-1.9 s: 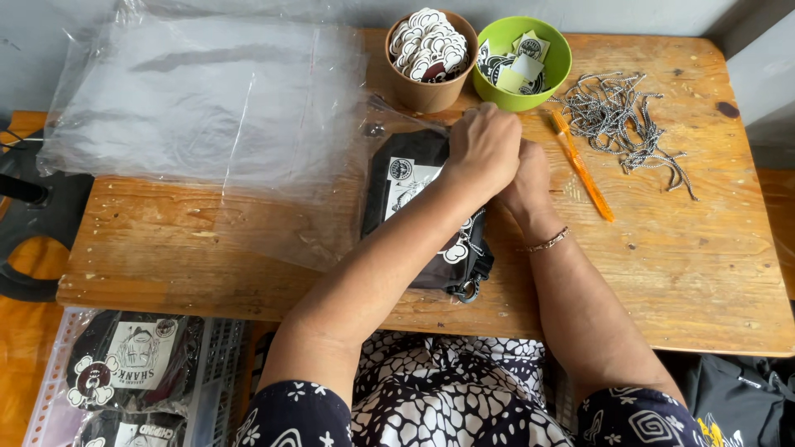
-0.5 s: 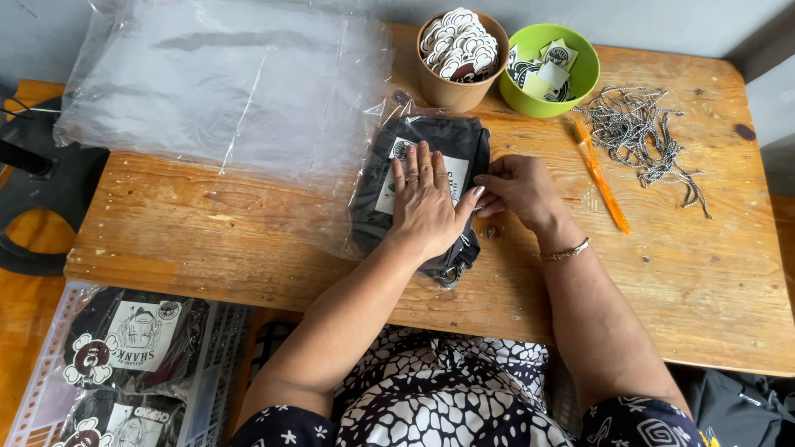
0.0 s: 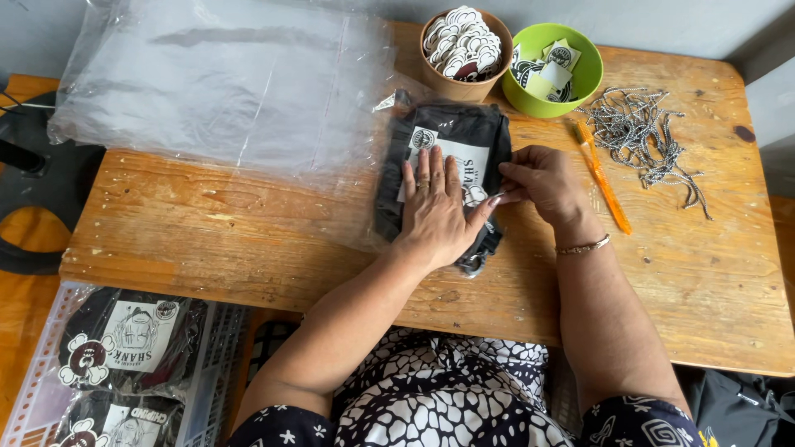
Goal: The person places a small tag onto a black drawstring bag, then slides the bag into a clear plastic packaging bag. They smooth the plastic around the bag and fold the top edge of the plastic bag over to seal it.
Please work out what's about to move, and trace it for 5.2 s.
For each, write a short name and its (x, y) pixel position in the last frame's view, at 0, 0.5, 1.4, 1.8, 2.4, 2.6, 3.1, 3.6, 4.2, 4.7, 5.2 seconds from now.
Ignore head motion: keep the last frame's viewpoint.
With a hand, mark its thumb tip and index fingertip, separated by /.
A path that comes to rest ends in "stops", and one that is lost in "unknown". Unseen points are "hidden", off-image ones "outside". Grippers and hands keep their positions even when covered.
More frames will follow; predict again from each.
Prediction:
black pouch with white label and skull tag: (441, 184) (417, 184) (409, 178) (419, 175) (423, 180) (421, 177) (419, 169) (416, 168) stops
clear plastic packaging bag: (391, 176) (367, 174) (360, 169) (371, 168) (370, 166) (367, 163) (369, 153) stops
left hand: (497, 200)/(450, 159) (485, 217)/(448, 160) (443, 210)/(441, 155) (454, 204)/(449, 150) (457, 202)/(453, 151) (446, 211)/(446, 159) (426, 209)/(434, 172) (421, 212)/(430, 180) (420, 212)/(430, 177) (422, 215)/(427, 178) (428, 218)/(432, 182)
right hand: (500, 167)/(503, 165) (475, 185)/(480, 167) (487, 164)/(487, 163) (460, 168)/(450, 174) (474, 189)/(469, 191) (475, 195)/(470, 194) (471, 193)/(473, 206) (474, 186)/(481, 198) (488, 189)/(494, 191) (482, 188)/(492, 182) (490, 175)/(490, 166)

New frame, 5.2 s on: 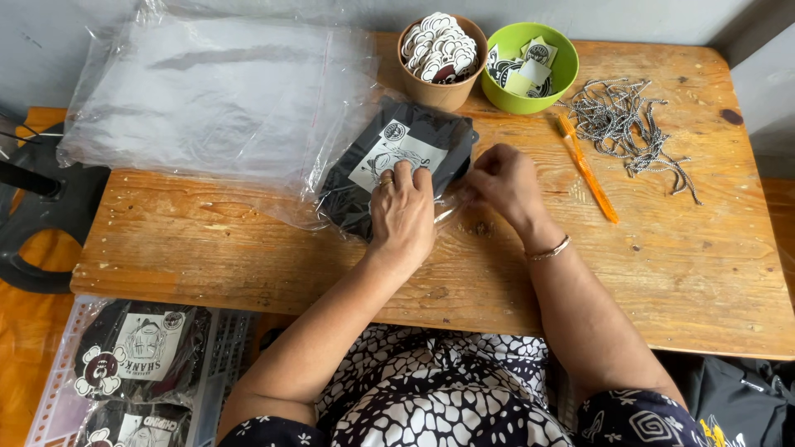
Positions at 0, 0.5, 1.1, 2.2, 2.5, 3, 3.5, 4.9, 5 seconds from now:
black pouch with white label and skull tag: (397, 170) (396, 171) (402, 174) (400, 173) (422, 183) (424, 186) (425, 188) (401, 184) (401, 184)
clear plastic packaging bag: (354, 155) (356, 157) (360, 162) (366, 167) (387, 187) (388, 191) (387, 190) (380, 185) (381, 185)
left hand: (416, 218)/(418, 184) (426, 207)/(420, 183) (450, 209)/(427, 166) (450, 198)/(438, 170) (489, 201)/(469, 172) (490, 148)/(479, 140) (500, 138)/(494, 132) (499, 143)/(498, 129) (499, 148)/(493, 137)
right hand: (475, 174)/(476, 164) (481, 166)/(481, 156) (466, 189)/(460, 186) (445, 193)/(452, 195) (483, 192)/(487, 187) (479, 169)/(486, 159) (468, 186)/(473, 181) (454, 210)/(458, 195) (452, 208)/(456, 190)

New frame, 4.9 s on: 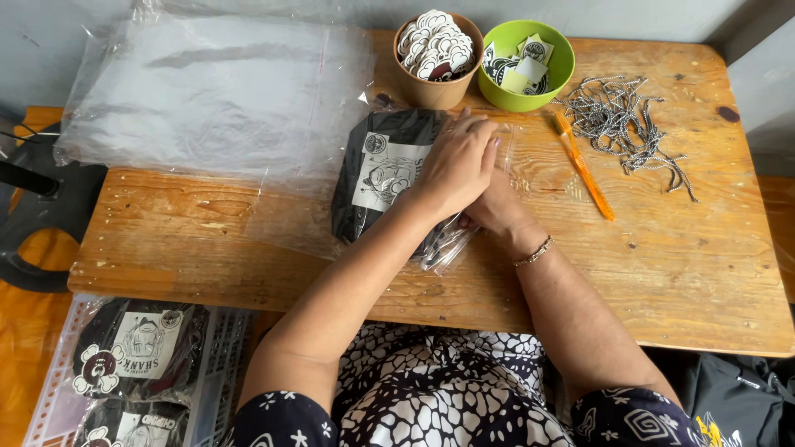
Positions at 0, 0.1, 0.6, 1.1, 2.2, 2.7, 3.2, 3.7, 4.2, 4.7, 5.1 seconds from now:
black pouch with white label and skull tag: (400, 183) (400, 182) (398, 182) (394, 182) (387, 179) (388, 180) (392, 179) (391, 184) (391, 184) (379, 177) (372, 171)
left hand: (498, 141)/(497, 127) (497, 146)/(491, 135) (482, 186)/(463, 164) (492, 208)/(463, 168) (475, 217)/(456, 169) (480, 215)/(462, 159) (458, 185)/(459, 162) (475, 207)/(462, 168) (449, 210)/(436, 167) (485, 188)/(484, 173) (487, 190)/(486, 168)
right hand: (453, 209)/(456, 193) (451, 206)/(455, 188) (453, 212)/(452, 200) (452, 211)/(457, 208) (447, 197)/(446, 183) (471, 193)/(444, 189) (460, 245)/(456, 244) (473, 220)/(454, 214) (446, 210)/(443, 209) (452, 223)/(443, 208) (451, 219)/(445, 200)

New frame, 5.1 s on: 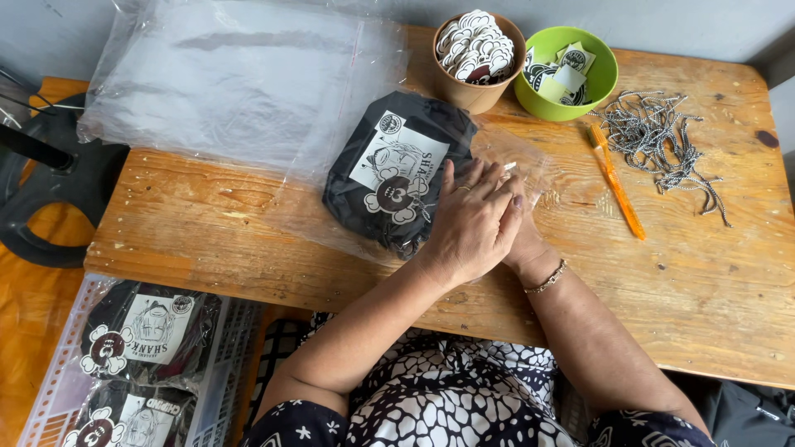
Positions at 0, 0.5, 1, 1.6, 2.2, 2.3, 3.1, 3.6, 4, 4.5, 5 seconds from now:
black pouch with white label and skull tag: (400, 171) (402, 173) (395, 170) (402, 172) (384, 169) (385, 167) (383, 166) (366, 164) (360, 162) (372, 173) (370, 172)
clear plastic packaging bag: (410, 181) (411, 182) (417, 182) (419, 182) (411, 179) (412, 178) (414, 178) (409, 176) (406, 173) (424, 181) (429, 186)
left hand: (524, 201)/(523, 177) (531, 205)/(532, 181) (506, 174)/(502, 156) (373, 124)/(346, 123) (450, 151)/(442, 125) (462, 170)/(459, 143) (461, 173)/(463, 162) (426, 175)/(431, 157) (417, 171)/(427, 165) (473, 156)/(478, 150) (474, 166)/(464, 147)
right hand: (473, 225)/(468, 205) (467, 220)/(465, 192) (461, 211)/(463, 178) (444, 202)/(448, 170) (453, 191)/(452, 168) (463, 198)/(465, 172) (459, 223)/(468, 180) (483, 222)/(472, 202) (480, 221)/(480, 203) (503, 181)/(482, 165) (494, 293)/(470, 278)

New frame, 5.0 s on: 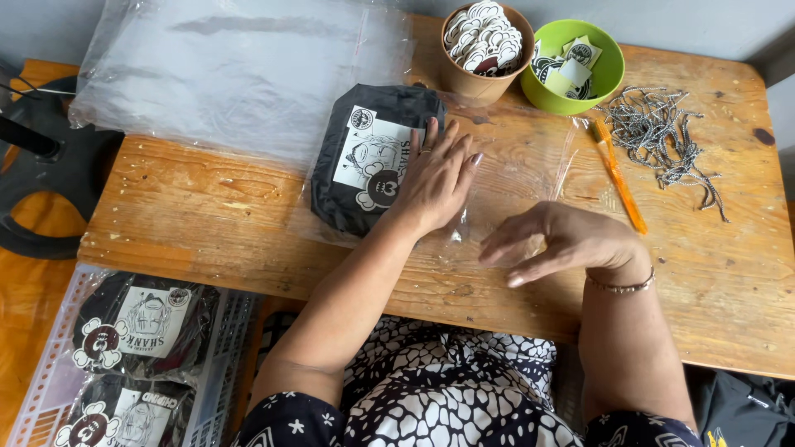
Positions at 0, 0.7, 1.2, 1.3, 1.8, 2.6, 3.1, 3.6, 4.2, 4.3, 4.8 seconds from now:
black pouch with white label and skull tag: (376, 161) (377, 164) (382, 163) (382, 163) (386, 165) (408, 175) (415, 180) stops
clear plastic packaging bag: (435, 176) (434, 186) (438, 183) (439, 182) (437, 181) (467, 189) stops
left hand: (482, 156)/(470, 138) (497, 180)/(483, 135) (518, 195)/(504, 158) (514, 196)/(502, 158) (537, 300)/(543, 192) (497, 196)/(487, 156) (517, 216)/(511, 180) (527, 227)/(507, 188) (493, 205)/(484, 192) (488, 206)/(483, 198) (479, 213)/(478, 197)
right hand: (504, 284)/(479, 269) (570, 230)/(571, 228) (524, 231)/(529, 229) (525, 221)/(534, 216) (542, 216)/(563, 185) (597, 264)/(595, 257) (482, 197)/(489, 157) (498, 147)/(526, 118) (487, 163)/(494, 138) (488, 166)/(500, 143) (487, 175)/(484, 142)

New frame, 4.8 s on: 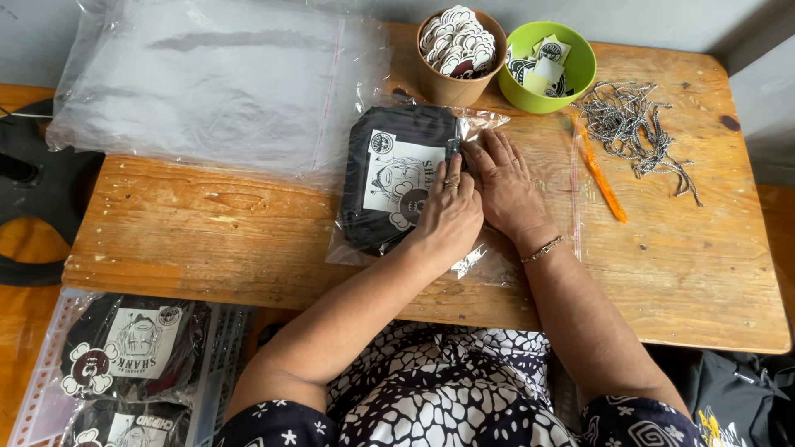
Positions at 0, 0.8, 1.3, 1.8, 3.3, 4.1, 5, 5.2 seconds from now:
black pouch with white label and skull tag: (400, 183) (402, 183) (403, 183) (402, 191) (445, 179) (471, 162) (477, 114) (487, 78)
clear plastic packaging bag: (455, 192) (456, 193) (457, 192) (455, 194) (455, 126) (478, 112) (483, 92) (492, 65)
left hand: (464, 213)/(462, 198) (462, 172)/(461, 152) (465, 156)/(473, 130) (476, 132)/(468, 115) (374, 84)/(355, 106) (366, 79)/(377, 94) (386, 47)/(386, 46) (386, 41)/(387, 38)
right hand: (469, 176)/(465, 143) (468, 173)/(475, 138) (479, 167)/(503, 135) (487, 167)/(506, 136) (556, 134)/(564, 142) (605, 105)/(613, 110) (618, 72)/(623, 87) (629, 60)/(628, 78)

